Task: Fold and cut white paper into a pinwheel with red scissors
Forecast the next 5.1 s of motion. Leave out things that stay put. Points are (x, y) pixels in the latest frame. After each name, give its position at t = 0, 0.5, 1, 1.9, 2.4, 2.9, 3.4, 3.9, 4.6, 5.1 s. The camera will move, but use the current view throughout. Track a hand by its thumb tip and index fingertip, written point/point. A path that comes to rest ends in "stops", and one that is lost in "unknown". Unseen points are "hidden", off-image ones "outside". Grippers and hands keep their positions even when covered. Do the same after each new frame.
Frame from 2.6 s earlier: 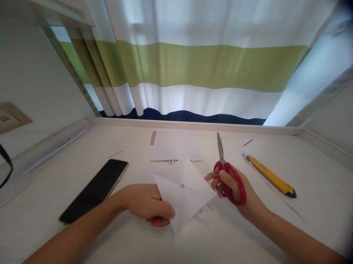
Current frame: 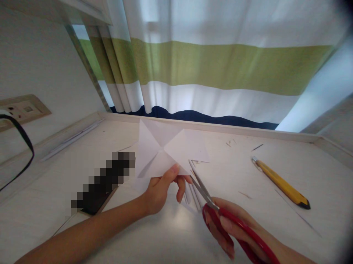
creased white paper square: (163, 150) (169, 153) (170, 154) stops
left hand: (178, 166)/(188, 188) (183, 169)/(186, 197) (186, 170)/(187, 199) (188, 171)/(188, 201) (187, 172)/(187, 203) (187, 171)/(186, 205) (189, 172)/(185, 206) stops

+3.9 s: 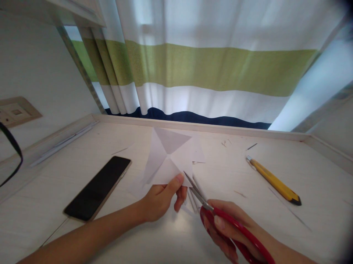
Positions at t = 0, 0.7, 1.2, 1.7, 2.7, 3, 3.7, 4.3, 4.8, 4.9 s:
right hand: (210, 219)/(206, 222) (210, 218)/(206, 221) (211, 217)/(211, 228) (213, 218)/(213, 232) (211, 217)/(216, 231) (212, 218)/(215, 230) (216, 215)/(210, 223) (213, 216)/(205, 218) (210, 216)/(207, 226) (210, 216)/(207, 226)

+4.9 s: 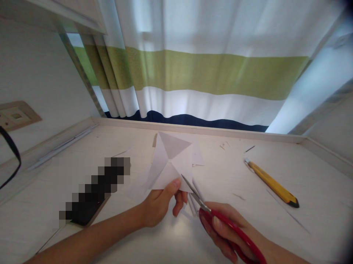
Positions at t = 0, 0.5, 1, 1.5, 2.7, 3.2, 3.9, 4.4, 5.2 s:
right hand: (208, 219)/(205, 230) (208, 219)/(204, 226) (206, 219)/(201, 224) (209, 218)/(204, 226) (209, 220)/(198, 217) (209, 220)/(205, 228) (207, 219)/(204, 223) (207, 219)/(203, 221) (209, 221)/(203, 227)

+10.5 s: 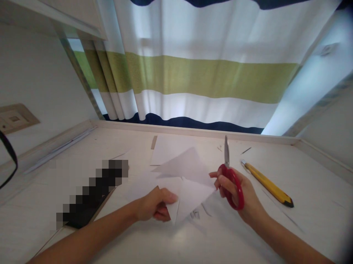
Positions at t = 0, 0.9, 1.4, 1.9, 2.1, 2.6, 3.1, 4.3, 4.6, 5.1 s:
red-handled scissors: (228, 175) (218, 193) (213, 201) (204, 212) (200, 217) (203, 214) stops
creased white paper square: (183, 181) (189, 186) (175, 162) (170, 157) (172, 159) (173, 161) stops
left hand: (177, 199)/(159, 209) (196, 208)/(193, 233) (179, 180)/(182, 203) (172, 173)/(176, 195) (174, 176)/(179, 198) (177, 177)/(182, 201) stops
right hand: (215, 175)/(216, 178) (201, 200)/(207, 199) (207, 204)/(206, 214) unknown

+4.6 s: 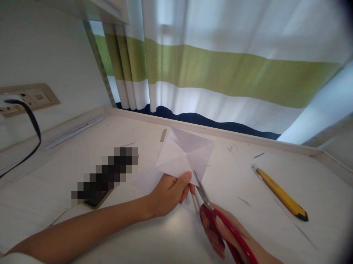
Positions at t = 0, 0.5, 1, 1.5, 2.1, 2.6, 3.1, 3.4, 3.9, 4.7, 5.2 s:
right hand: (212, 219)/(203, 228) (212, 218)/(202, 231) (214, 221)/(204, 234) (211, 217)/(207, 236) (209, 216)/(211, 242) (208, 214)/(208, 236) (209, 215)/(211, 240) (210, 215)/(211, 242) (210, 215)/(214, 243) (213, 217)/(211, 244) (223, 240)/(208, 236)

